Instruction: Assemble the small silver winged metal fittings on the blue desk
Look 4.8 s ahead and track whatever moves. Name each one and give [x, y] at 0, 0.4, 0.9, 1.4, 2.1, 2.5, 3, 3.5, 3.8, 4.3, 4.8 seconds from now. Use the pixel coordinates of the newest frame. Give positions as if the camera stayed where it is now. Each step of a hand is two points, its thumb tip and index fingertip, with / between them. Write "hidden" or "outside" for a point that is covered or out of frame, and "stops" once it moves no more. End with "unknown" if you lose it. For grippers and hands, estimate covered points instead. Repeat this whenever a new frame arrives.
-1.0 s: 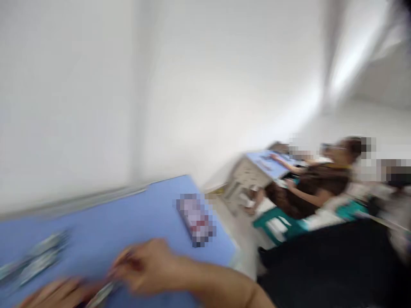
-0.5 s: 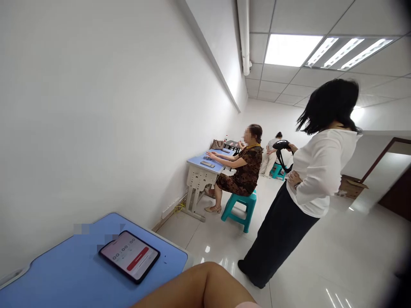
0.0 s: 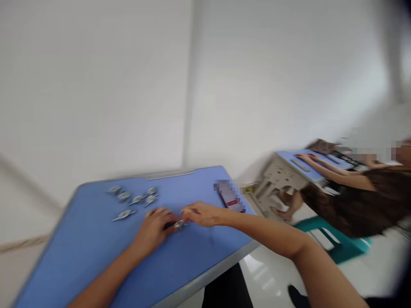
left hand: [180, 225]/[182, 221] [174, 226]/[177, 222] [172, 224]/[172, 226] [172, 225]/[176, 222] stops
right hand: [178, 216]/[181, 225] [176, 208]/[185, 209] [182, 213]/[184, 222] [189, 214]/[187, 217] [182, 213]/[188, 211] [187, 213]/[185, 213] [182, 213]/[185, 212] [172, 214]/[171, 214] [189, 205]/[188, 204] [189, 209]/[186, 208] [187, 209]/[183, 210]

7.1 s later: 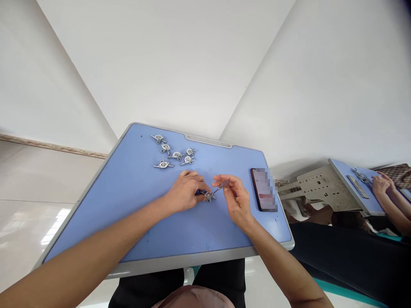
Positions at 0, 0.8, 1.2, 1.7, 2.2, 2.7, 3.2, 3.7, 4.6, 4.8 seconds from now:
small clear-handled screwdriver: [220, 187] [220, 187] [221, 187] [230, 186] [219, 191] [216, 189] [211, 186] stops
right hand: [225, 185]/[219, 177] [223, 186]/[219, 178] [224, 185]/[224, 172] [232, 184]/[228, 172] [222, 189]/[219, 184] [219, 188]/[212, 184] [217, 182]/[202, 177] [216, 184]/[212, 157] [212, 189]/[202, 183] [208, 187]/[202, 178]

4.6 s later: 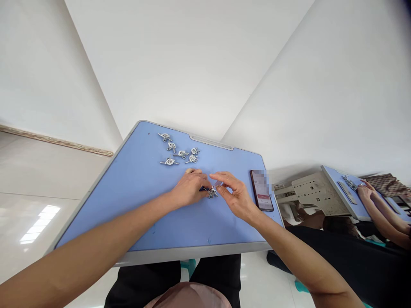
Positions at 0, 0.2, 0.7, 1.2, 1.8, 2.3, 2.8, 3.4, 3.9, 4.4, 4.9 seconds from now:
small clear-handled screwdriver: [218, 186] [215, 184] [215, 182] [216, 182] [218, 186] [233, 180] [232, 177] [252, 173] [256, 172] [255, 174] [234, 185]
silver winged metal fitting: [211, 192] [211, 193] [211, 192] [211, 192] [212, 194] [213, 195] [209, 195] hidden hidden [220, 166] [220, 166]
silver winged metal fitting: [194, 151] [194, 151] [194, 151] [194, 151] [194, 151] [194, 151] [194, 151] [194, 151] [194, 151] [200, 171] [207, 195]
left hand: [208, 192]/[209, 194] [208, 192]/[208, 193] [208, 192]/[209, 193] [208, 193]/[209, 194] [211, 194]/[211, 195] [211, 192]/[212, 192] [211, 184]/[214, 185] [228, 201]/[234, 184] [235, 170]/[239, 169] [201, 155]/[199, 150] [205, 197]/[211, 195]
right hand: [217, 186]/[208, 179] [213, 184]/[208, 175] [218, 181]/[213, 170] [220, 181]/[213, 173] [221, 184]/[214, 174] [238, 175]/[238, 166] [237, 170]/[235, 164] [260, 170]/[259, 163] [264, 168]/[263, 163] [263, 169]/[261, 163] [238, 180]/[237, 172]

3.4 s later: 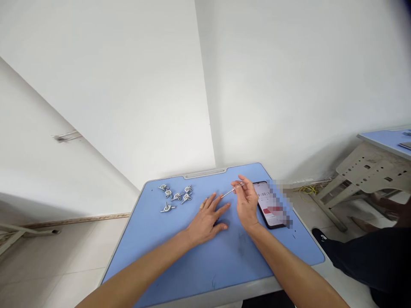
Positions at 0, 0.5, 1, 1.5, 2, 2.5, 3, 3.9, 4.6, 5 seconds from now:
small clear-handled screwdriver: [232, 190] [237, 188] [235, 190] [211, 211] [202, 217] [203, 216] [202, 216] [198, 219] [200, 217] [211, 217]
silver winged metal fitting: [187, 188] [187, 188] [195, 205] [204, 228] stops
left hand: [228, 227]/[230, 205] [229, 190]/[234, 187] [192, 189]/[189, 186] [198, 232]/[204, 227] [201, 231]/[201, 228] [200, 228]/[200, 227] [200, 228]/[200, 227] [201, 230]/[201, 227] stops
right hand: [238, 184]/[238, 177] [240, 180]/[242, 174] [237, 182]/[240, 176] [213, 205]/[211, 196] [205, 214]/[199, 207] [207, 213]/[201, 205] [206, 212]/[200, 205] [203, 215]/[193, 213] [203, 213]/[192, 216] [209, 209]/[214, 207]

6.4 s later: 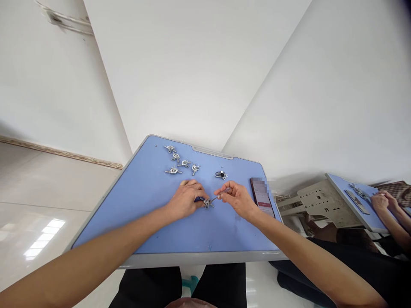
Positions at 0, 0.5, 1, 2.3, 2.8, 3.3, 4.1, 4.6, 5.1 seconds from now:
right hand: [220, 194]/[221, 193] [224, 194]/[219, 195] [221, 192]/[218, 197] [223, 190]/[219, 184] [222, 189]/[220, 184] [220, 190]/[219, 183] [224, 192]/[219, 185] [222, 191]/[219, 186] [223, 190]/[221, 180]

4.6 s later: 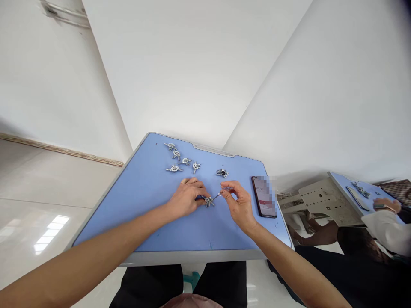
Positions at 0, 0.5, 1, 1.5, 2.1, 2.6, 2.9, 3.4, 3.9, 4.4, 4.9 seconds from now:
small clear-handled screwdriver: [220, 193] [220, 193] [219, 193] [221, 192] [218, 192] [215, 194] [212, 191] stops
right hand: [223, 190]/[221, 185] [224, 188]/[222, 179] [223, 190]/[221, 180] [223, 190]/[221, 182] [227, 190]/[219, 184] [222, 192]/[214, 188] [217, 187]/[206, 180] [212, 191]/[202, 174] [213, 188]/[208, 178] [214, 186]/[206, 181] [213, 189]/[205, 187]

